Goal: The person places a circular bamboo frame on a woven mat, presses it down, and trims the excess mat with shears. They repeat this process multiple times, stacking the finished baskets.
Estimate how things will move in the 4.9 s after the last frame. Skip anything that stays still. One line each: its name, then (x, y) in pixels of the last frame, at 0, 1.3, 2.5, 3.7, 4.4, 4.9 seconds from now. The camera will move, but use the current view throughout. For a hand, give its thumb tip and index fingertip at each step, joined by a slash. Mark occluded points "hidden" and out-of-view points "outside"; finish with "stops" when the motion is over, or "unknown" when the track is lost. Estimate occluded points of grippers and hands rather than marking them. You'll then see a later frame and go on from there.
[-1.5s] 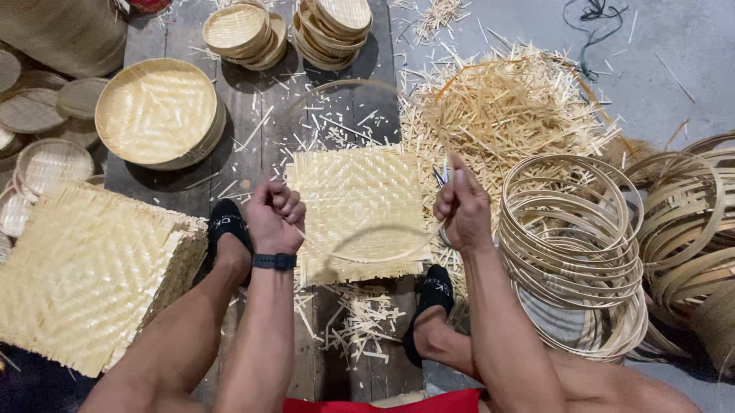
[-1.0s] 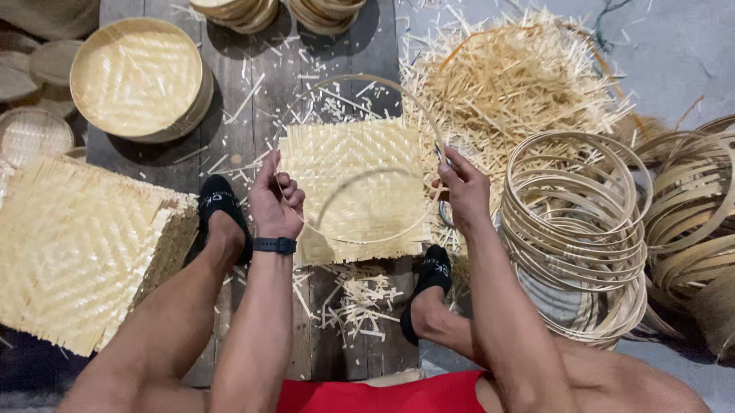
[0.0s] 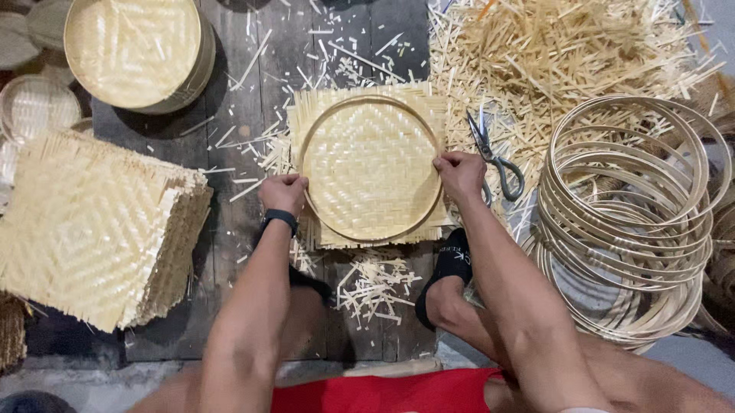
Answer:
thin bamboo hoop: (371, 169) (384, 175) (375, 187) (372, 174) (383, 178) (386, 193)
woven bamboo mat: (370, 166) (383, 172) (375, 185) (372, 172) (384, 177) (386, 193)
round wooden mold: hidden hidden hidden hidden (383, 174) (387, 191)
left hand: (306, 175)/(297, 174) (370, 97)/(368, 99) (336, 119)/(330, 137) (297, 157)/(299, 171) (290, 153)/(320, 160) (383, 207)/(342, 185)
right hand: (430, 156)/(437, 152) (353, 242)/(348, 204) (417, 110)/(419, 136) (461, 178)/(473, 174) (470, 152)/(445, 161) (393, 178)/(386, 141)

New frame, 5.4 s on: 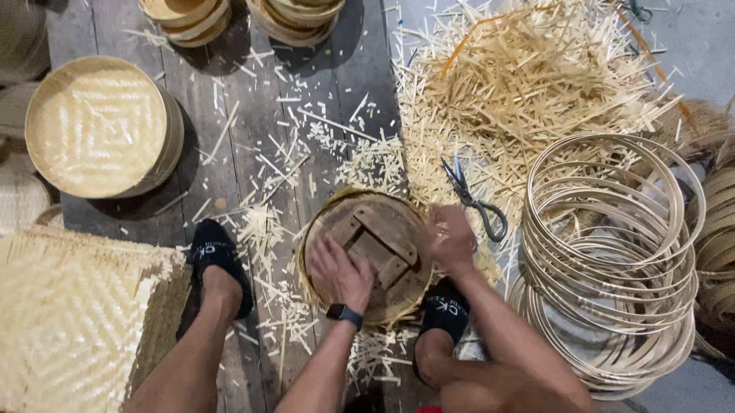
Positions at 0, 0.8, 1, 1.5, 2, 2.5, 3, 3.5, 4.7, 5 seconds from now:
thin bamboo hoop: (366, 257) (363, 251) (363, 251) (360, 252) (352, 252) (351, 255) (354, 255) (354, 259) stops
woven bamboo mat: (366, 257) (365, 251) (366, 251) (360, 253) (352, 252) (351, 255) (354, 255) (355, 259) stops
round wooden mold: (367, 255) (363, 250) (364, 250) (360, 250) (352, 251) (352, 255) (354, 254) (355, 258) stops
metal shears: (470, 202) (456, 233) (443, 224) (443, 219) (448, 216) (438, 222) (425, 213) (410, 214) (427, 220) (421, 219)
left hand: (365, 254)/(326, 232) (410, 256)/(379, 213) (409, 257)/(379, 214) (396, 281)/(391, 227) (389, 252)/(343, 233) (398, 272)/(367, 237) (394, 289)/(373, 247) (380, 311)/(374, 258) (383, 300)/(374, 239) (368, 307)/(379, 251)
right hand: (424, 221)/(428, 201) (449, 249)/(473, 229) (458, 241)/(469, 229) (446, 227)/(459, 224) (446, 226)/(462, 217) (441, 231)/(454, 228) (421, 227)/(440, 207) (430, 228)/(441, 213) (424, 234)/(445, 220) (434, 232)/(445, 227)

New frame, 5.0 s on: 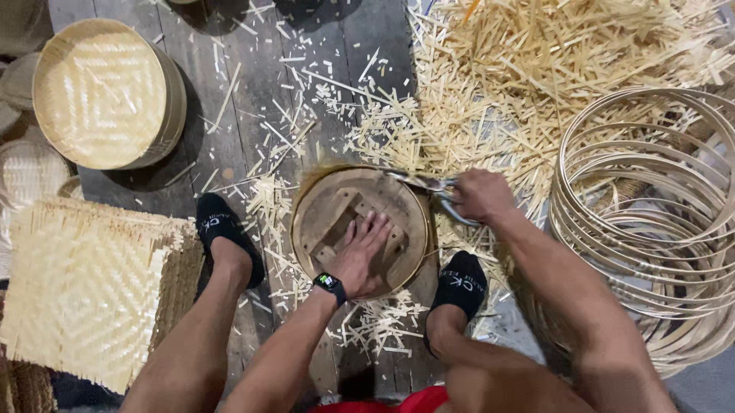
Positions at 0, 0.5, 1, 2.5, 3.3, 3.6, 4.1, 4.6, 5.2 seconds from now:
thin bamboo hoop: (361, 233) (359, 232) (365, 233) (358, 244) (366, 248) (365, 250) (364, 247) (373, 212) (362, 207)
round wooden mold: (361, 232) (359, 231) (365, 232) (358, 245) (365, 251) (366, 251) (364, 248) (373, 212) (361, 206)
metal shears: (438, 187) (437, 187) (452, 189) (466, 174) (504, 164) (500, 155) stops
left hand: (379, 279)/(390, 222) (407, 248)/(363, 214) (401, 270)/(378, 219) (340, 299)/(380, 257) (379, 188)/(376, 179) (385, 190)/(374, 186) (313, 208)/(311, 210) (345, 274)/(341, 270) (329, 236)/(319, 236)
right hand: (451, 201)/(464, 197) (448, 205)/(459, 196) (446, 202)/(467, 192) (466, 197)/(485, 198) (474, 190)/(487, 185) (419, 237)/(427, 242) (422, 248)/(425, 251) (435, 229)/(436, 224) (391, 208)/(399, 184)

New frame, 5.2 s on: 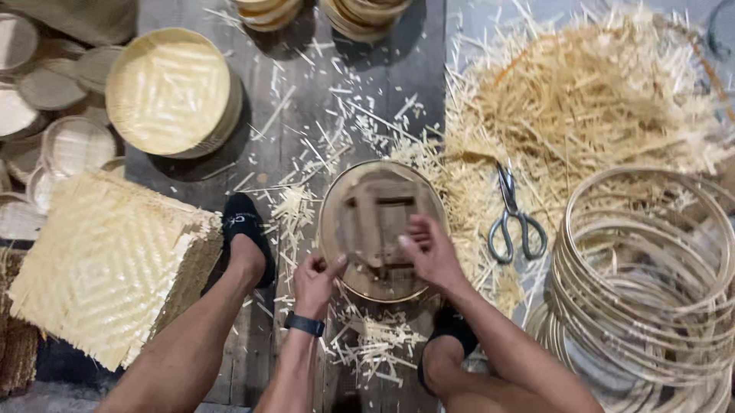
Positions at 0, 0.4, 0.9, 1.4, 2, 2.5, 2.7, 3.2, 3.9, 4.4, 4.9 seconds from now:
thin bamboo hoop: (382, 232) (396, 212) (345, 205) (375, 223) (179, 82) (161, 79) (161, 80) (168, 94) stops
woven bamboo mat: hidden (396, 211) (345, 204) (375, 223) (183, 85) (165, 81) (165, 82) (170, 93) stops
round wooden mold: (382, 231) (433, 253) (395, 246) (379, 235) (359, 221) stops
woven bamboo mat: (103, 266) (103, 266) (103, 266) (103, 266) (103, 266) (103, 266) (103, 266) (103, 254) (109, 249) (371, 228) (376, 223)
left hand: (342, 256)/(332, 254) (351, 235)/(343, 214) (263, 170)/(273, 186) (411, 251)/(400, 221) (229, 161)/(237, 148) (207, 142)/(214, 129) (205, 139)/(206, 127) (186, 280)/(142, 252) (104, 218)/(101, 226) (392, 300)/(392, 276) (323, 225)/(312, 221)
right hand: (407, 238)/(417, 218) (495, 231)/(458, 227) (455, 245)/(423, 243) (453, 288)/(444, 288) (457, 281)/(450, 281) (458, 276)/(452, 274) (459, 273)/(453, 272) (436, 239)/(429, 256) (450, 249)/(437, 255) (450, 232)/(453, 230) (451, 236)/(456, 233)

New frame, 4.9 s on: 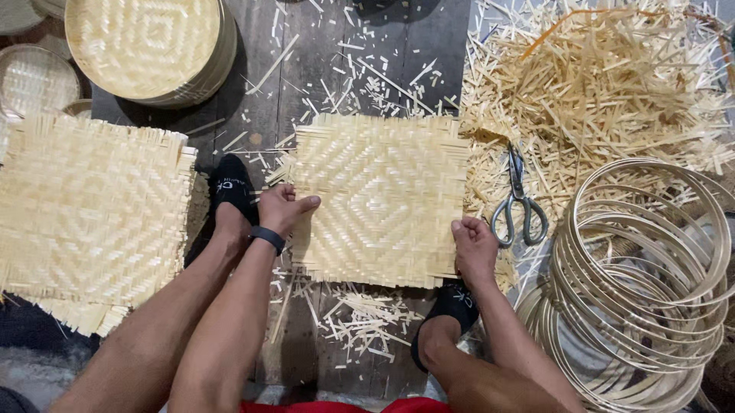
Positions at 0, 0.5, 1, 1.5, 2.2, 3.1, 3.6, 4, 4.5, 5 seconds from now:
woven bamboo mat: (377, 201) (393, 199) (380, 199) (363, 206) (378, 200) stops
thin bamboo hoop: hidden hidden hidden (654, 246) (710, 167) (419, 175) (383, 192) (379, 198) stops
left hand: (320, 199)/(307, 193) (342, 223)/(338, 224) (320, 204)/(308, 196) (314, 207)/(283, 190) (364, 188)/(323, 163) (285, 148)/(304, 167) (313, 188)/(306, 176) (310, 201)/(302, 190) (315, 202)/(307, 194) (317, 204)/(310, 197)
right hand: (454, 220)/(459, 217) (384, 244)/(385, 209) (381, 247)/(383, 212) (579, 272)/(595, 267) (643, 278)/(652, 270) (576, 145)/(536, 156) (454, 198)/(460, 190) (448, 202)/(455, 191) stops

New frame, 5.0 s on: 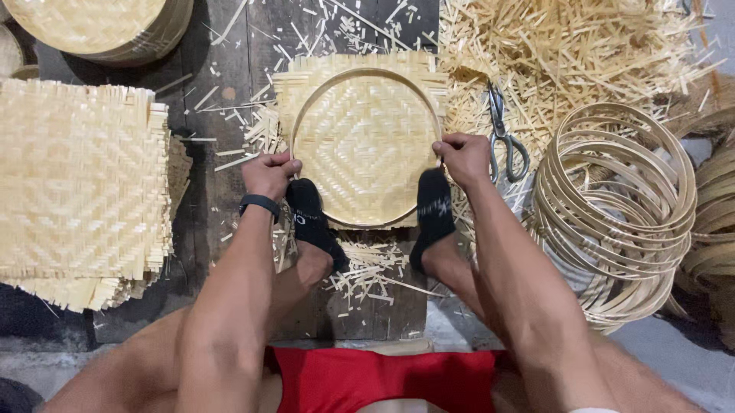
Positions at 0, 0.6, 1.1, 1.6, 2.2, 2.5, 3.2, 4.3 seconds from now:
woven bamboo mat: (364, 142) (365, 146) (367, 149) (368, 163) (364, 161) (364, 149) (361, 156) (372, 183)
thin bamboo hoop: (366, 147) (374, 157) (367, 154) (368, 164) (364, 162) (363, 151) (361, 157) (373, 184)
left hand: (301, 159)/(292, 153) (355, 93)/(349, 71) (365, 78)/(365, 77) (361, 83)/(350, 100) (319, 91)/(311, 110) (271, 118)/(273, 132) (272, 134)/(293, 137) (353, 191)/(323, 154)
right hand: (433, 141)/(438, 136) (338, 230)/(343, 179) (370, 130)/(369, 123) (409, 82)/(414, 97) (413, 88)/(413, 110) (491, 80)/(501, 93) (451, 126)/(429, 135) (394, 182)/(398, 147)

